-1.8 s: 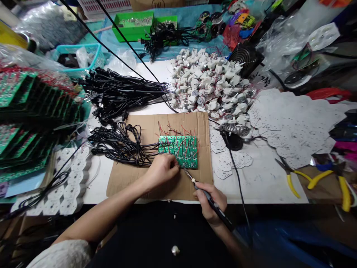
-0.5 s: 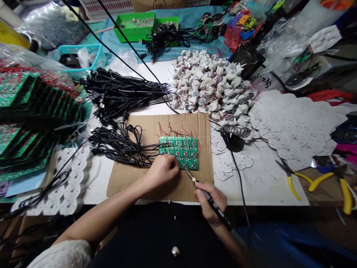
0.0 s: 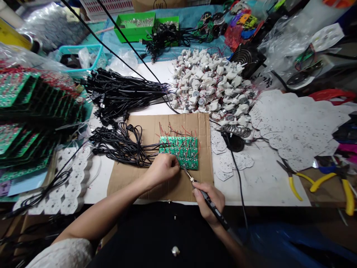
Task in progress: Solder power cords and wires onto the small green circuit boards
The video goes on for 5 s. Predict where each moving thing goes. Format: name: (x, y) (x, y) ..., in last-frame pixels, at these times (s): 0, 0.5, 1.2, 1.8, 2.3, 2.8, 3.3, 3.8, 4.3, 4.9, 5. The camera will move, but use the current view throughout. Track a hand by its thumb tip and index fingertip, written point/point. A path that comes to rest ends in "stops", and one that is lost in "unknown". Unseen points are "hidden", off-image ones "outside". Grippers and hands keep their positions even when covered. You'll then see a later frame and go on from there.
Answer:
soldering iron: (210, 202) (214, 201) (215, 202) (212, 194) (212, 196) (212, 196) (216, 200) (216, 197) (212, 191) (210, 191) (209, 191)
black power cord: hidden hidden hidden hidden (121, 93) (87, 94) (126, 141) stops
left hand: (175, 166)/(177, 169) (175, 166)/(177, 169) (175, 166)/(177, 169) (163, 124)/(163, 126) (154, 91)/(155, 93) (124, 79)/(126, 81) (176, 154)/(177, 154) (172, 155)/(177, 156) stops
right hand: (198, 189)/(193, 184) (202, 189)/(198, 184) (203, 188)/(199, 183) (204, 188)/(200, 183) (203, 187)/(199, 183) (202, 187)/(199, 182) (205, 187)/(201, 182) (206, 184)/(202, 179) (200, 178)/(197, 174) (198, 178)/(195, 173) (198, 177)/(194, 172)

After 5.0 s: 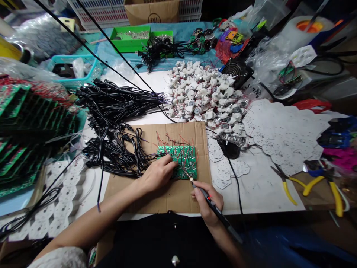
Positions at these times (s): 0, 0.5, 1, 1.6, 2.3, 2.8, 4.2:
left hand: (170, 166)/(177, 167) (170, 166)/(176, 167) (170, 166)/(175, 167) (170, 166)/(175, 167) (171, 166)/(174, 167) (173, 164)/(176, 162) (172, 154)/(173, 153)

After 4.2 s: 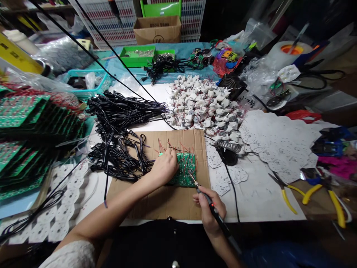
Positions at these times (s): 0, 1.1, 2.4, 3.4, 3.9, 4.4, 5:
soldering iron: (211, 206) (214, 207) (214, 206) (213, 203) (216, 204) (212, 200) (194, 183)
black power cord: (108, 160) (108, 160) (108, 160) (89, 158) (121, 161) stops
left hand: (172, 159)/(173, 158) (176, 161)/(181, 159) (180, 169)/(182, 171) (66, 164)/(80, 160) (175, 163)/(176, 162) (177, 162)/(176, 165) (176, 164)/(174, 167)
right hand: (201, 193)/(198, 188) (203, 193)/(201, 187) (204, 193)/(202, 187) (204, 193)/(203, 187) (206, 192)/(205, 187) (202, 188)/(199, 183) (182, 169)/(184, 160)

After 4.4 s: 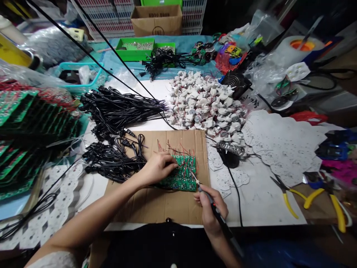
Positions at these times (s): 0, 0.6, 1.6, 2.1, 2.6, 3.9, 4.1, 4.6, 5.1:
soldering iron: (213, 205) (194, 187) (192, 187) (205, 209) (203, 205) (201, 203) (201, 203) (203, 203) (198, 201)
right hand: (202, 192)/(199, 186) (182, 172)/(184, 163) (182, 171)/(184, 162) (194, 194)/(193, 186) (191, 188)/(189, 180) (191, 188)/(189, 181) (191, 187)/(189, 181) (191, 188)/(189, 181) (188, 188)/(186, 181)

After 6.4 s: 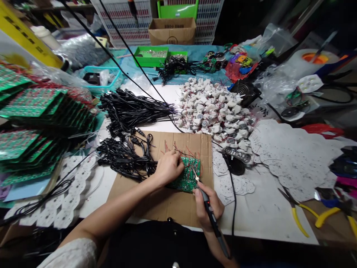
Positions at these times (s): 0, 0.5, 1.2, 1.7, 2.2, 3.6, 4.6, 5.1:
soldering iron: (208, 206) (208, 203) (209, 204) (218, 208) (212, 211) (208, 209) (228, 236) (224, 232)
black power cord: hidden hidden (138, 136) (105, 131) (131, 177) (131, 182) (133, 179) (132, 180)
left hand: (181, 161)/(180, 164) (182, 163)/(182, 164) (141, 139)/(140, 141) (96, 104)/(91, 111) (175, 189)/(177, 189) (186, 193)/(185, 196) (187, 186)/(185, 190) (187, 186)/(185, 190)
right hand: (199, 190)/(199, 184) (199, 190)/(200, 184) (200, 190)/(200, 184) (208, 192)/(209, 186) (200, 194)/(202, 185) (194, 193)/(195, 183) (217, 220)/(211, 214) (214, 218)/(208, 213)

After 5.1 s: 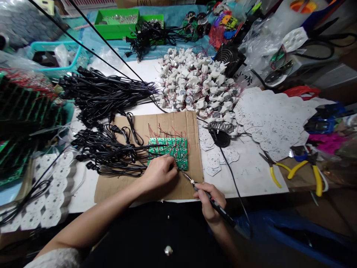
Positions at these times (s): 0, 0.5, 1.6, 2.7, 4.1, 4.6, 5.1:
soldering iron: (210, 199) (210, 200) (216, 198) (292, 186) (222, 174) (220, 178) (194, 172)
black power cord: (115, 169) (116, 170) (114, 170) (106, 176) (97, 171) stops
black power cord: hidden hidden hidden hidden (63, 121) (109, 148) (109, 149)
left hand: (175, 166)/(174, 170) (174, 166)/(174, 170) (173, 166)/(173, 169) (173, 166)/(173, 169) (11, 89)/(29, 77) (169, 149)/(172, 149) (174, 156)/(172, 159)
right hand: (201, 189)/(196, 186) (201, 191)/(195, 188) (207, 186)/(202, 180) (296, 190)/(294, 181) (218, 173)/(217, 163) (213, 174)/(210, 164) (182, 160)/(184, 150)

